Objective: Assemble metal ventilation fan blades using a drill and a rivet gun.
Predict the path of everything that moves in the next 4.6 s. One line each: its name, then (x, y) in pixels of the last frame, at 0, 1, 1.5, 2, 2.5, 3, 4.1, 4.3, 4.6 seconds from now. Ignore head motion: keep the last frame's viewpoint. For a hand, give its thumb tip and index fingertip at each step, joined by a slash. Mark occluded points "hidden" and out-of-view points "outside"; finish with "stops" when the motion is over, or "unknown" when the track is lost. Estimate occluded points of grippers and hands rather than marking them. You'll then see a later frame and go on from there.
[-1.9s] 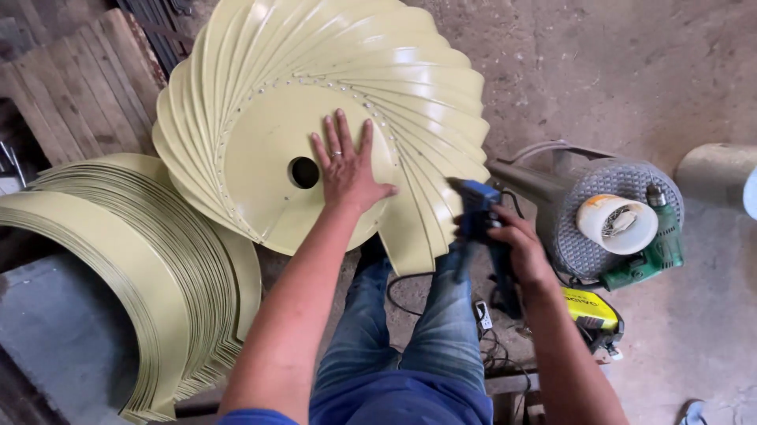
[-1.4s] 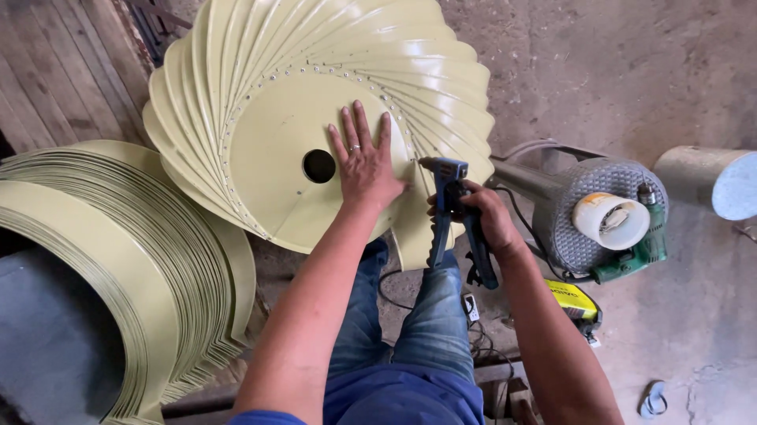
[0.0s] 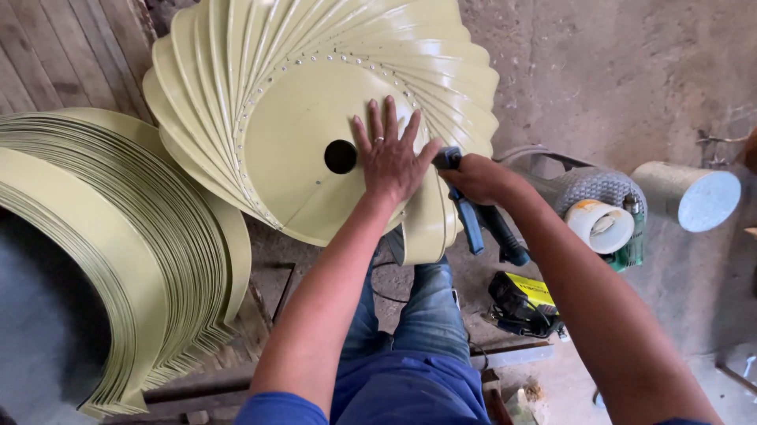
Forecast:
pale yellow turbine fan assembly: (325, 112) (336, 112) (336, 111) (333, 110) (333, 112) (326, 95) stops
blue hand rivet gun: (473, 203) (458, 209) (461, 210) (451, 210) (569, 254) (583, 285) (595, 199) (598, 198) (601, 216)
left hand: (443, 143)/(415, 109) (458, 154)/(422, 116) (457, 153)/(423, 114) (454, 157)/(416, 112) (437, 163)/(412, 114) (472, 206)/(460, 166) (606, 253)/(572, 250) (606, 255)/(574, 254) (575, 256)/(552, 246)
right hand: (442, 176)/(456, 188) (447, 225)/(451, 217) (451, 228)/(448, 231) (435, 224)/(444, 219) (568, 259)/(554, 258) (581, 301)/(568, 276) (592, 208)/(548, 210) (594, 206)/(548, 207) (565, 214)/(528, 215)

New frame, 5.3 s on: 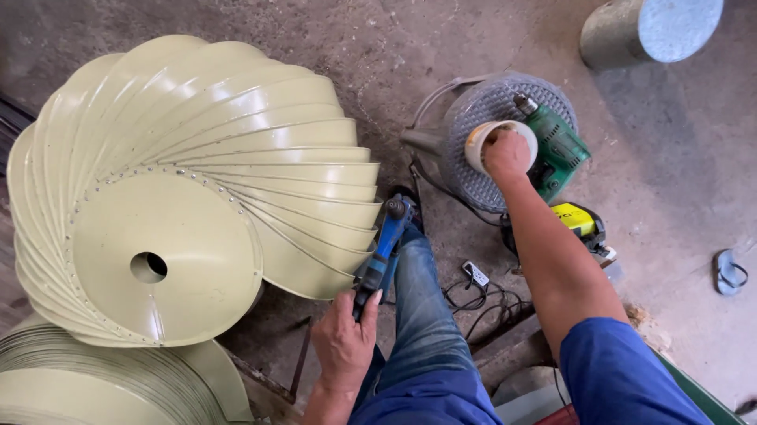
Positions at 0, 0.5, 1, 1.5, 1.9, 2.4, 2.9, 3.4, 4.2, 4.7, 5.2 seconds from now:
blue hand rivet gun: (383, 250) (381, 265) (359, 393) outside outside outside outside outside outside outside (398, 373)
small silver rivet: hidden (495, 156) (461, 186) (411, 231) (347, 287) (267, 407) (249, 405) (258, 394) (163, 367) (98, 348) hidden
left hand: (378, 297)/(357, 299) (376, 297)/(355, 301) (369, 339)/(346, 341) (344, 410)/(307, 402) (296, 417)/(267, 420) (283, 407)/(255, 420) (265, 399)/(242, 410) (267, 399)/(243, 401) outside outside (314, 366)/(281, 345)
right hand: (491, 141)/(490, 137) (494, 156)/(498, 155) (416, 214)/(411, 217) (309, 331)/(302, 333) (363, 280)/(365, 273) (289, 416)/(294, 404) (258, 405)/(263, 400) (264, 398)/(263, 392) (267, 357)/(250, 315) (231, 393)/(210, 351) (394, 264)/(380, 237)

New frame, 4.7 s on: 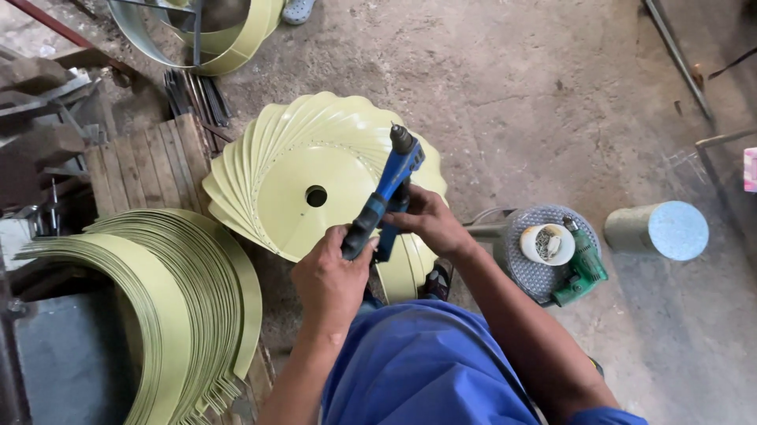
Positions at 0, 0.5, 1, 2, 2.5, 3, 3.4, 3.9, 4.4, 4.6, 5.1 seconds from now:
pale yellow turbine fan assembly: (324, 183) (324, 183) (324, 183) (329, 206) (312, 200) (303, 204) (296, 205) (300, 197) (294, 185) stops
blue hand rivet gun: (387, 195) (498, 235) (554, 249) (506, 219) stops
left hand: (376, 240)/(351, 232) (387, 290)/(362, 274) (321, 419)/outside (315, 286)/(320, 287) (309, 245)/(305, 236) (311, 261)/(307, 254) (304, 277)/(298, 272) (298, 260)/(292, 259) (243, 259)/(260, 249) (255, 238)/(266, 245) (243, 243)/(253, 250)
right hand: (388, 217)/(381, 196) (493, 213)/(479, 210) (543, 237)/(572, 240) (411, 193)/(432, 186) (396, 170)/(417, 169) (391, 163)/(408, 165) (363, 158)/(382, 145) (363, 153)/(374, 136) (362, 152)/(372, 138) (363, 154)/(374, 140) (355, 158)/(370, 140)

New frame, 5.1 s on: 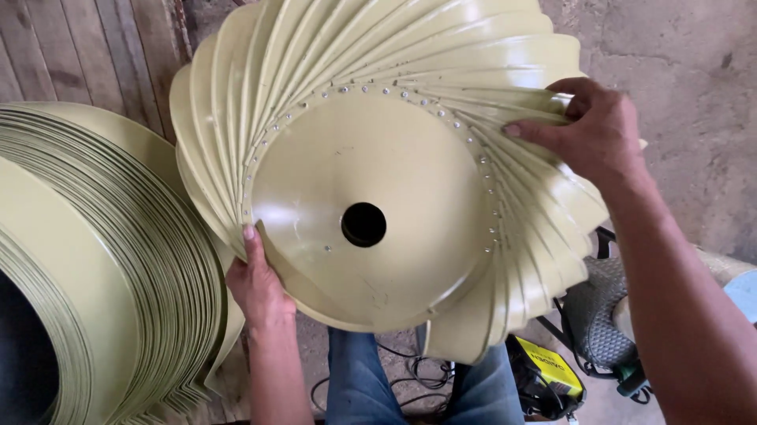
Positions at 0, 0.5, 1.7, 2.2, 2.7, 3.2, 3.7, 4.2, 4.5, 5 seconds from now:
pale yellow turbine fan assembly: (384, 165) (380, 158) (368, 172) (374, 169) (377, 161) (375, 170) (385, 173) (361, 172) stops
left hand: (250, 231)/(263, 228) (252, 216)/(266, 212) (250, 228)/(259, 222) (244, 204)/(236, 199) (260, 235)/(249, 235) (260, 241)/(258, 240) (262, 233)/(263, 244) (230, 241)/(226, 252) (117, 294)/(60, 307) (135, 290)/(85, 294)
right hand: (514, 131)/(553, 90) (505, 143)/(534, 102) (517, 186)/(562, 163) (492, 197)/(529, 161) (494, 161)/(535, 122) (502, 170)/(541, 133) (545, 328)/(553, 316) (459, 349)/(469, 335) (412, 353)/(424, 338) (387, 362)/(402, 345)

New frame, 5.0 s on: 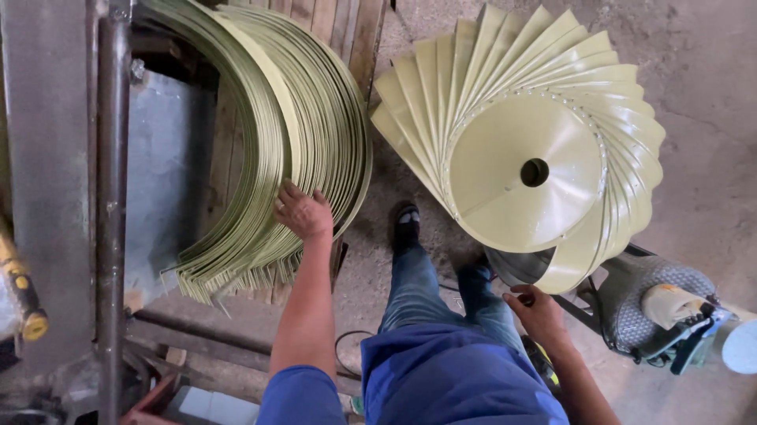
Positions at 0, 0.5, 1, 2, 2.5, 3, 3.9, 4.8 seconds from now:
curved pale yellow fan blade: (296, 148) (355, 156) (643, 280) (570, 275) (578, 264) (568, 260) (572, 256) (563, 253)
left hand: (318, 187)/(282, 179) (337, 225)/(333, 227) (500, 337)/(499, 333) (523, 226)/(513, 224) (528, 221)/(516, 220) (525, 221)/(511, 218) stops
right hand: (505, 298)/(514, 291) (523, 305)/(528, 297) (696, 281)/(669, 262) (575, 290)/(611, 272) (578, 275)/(619, 255) (564, 267)/(606, 243) (567, 246)/(606, 217) (567, 242)/(595, 220)

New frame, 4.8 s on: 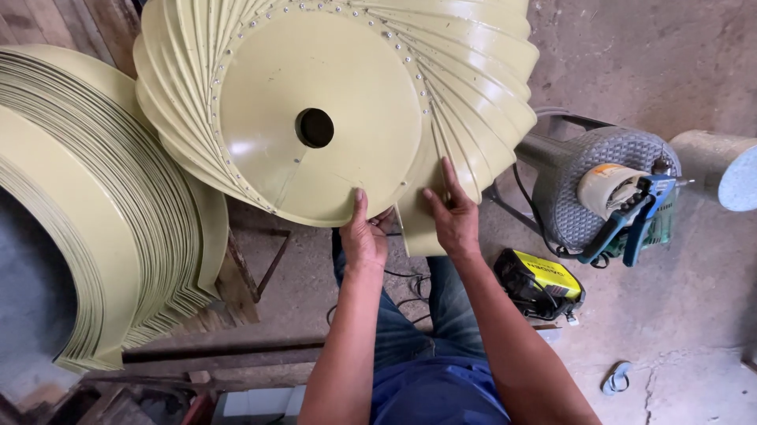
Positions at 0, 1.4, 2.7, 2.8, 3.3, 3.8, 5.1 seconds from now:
pale yellow turbine fan assembly: (331, 87) (330, 96) (341, 94) (339, 96) (338, 101) (335, 99) (359, 104)
right hand: (424, 194)/(446, 157) (421, 190)/(441, 160) (425, 195)/(448, 163) (449, 201)/(480, 173) (449, 211)/(477, 181) (451, 208)/(473, 179) (633, 228)/(644, 225)

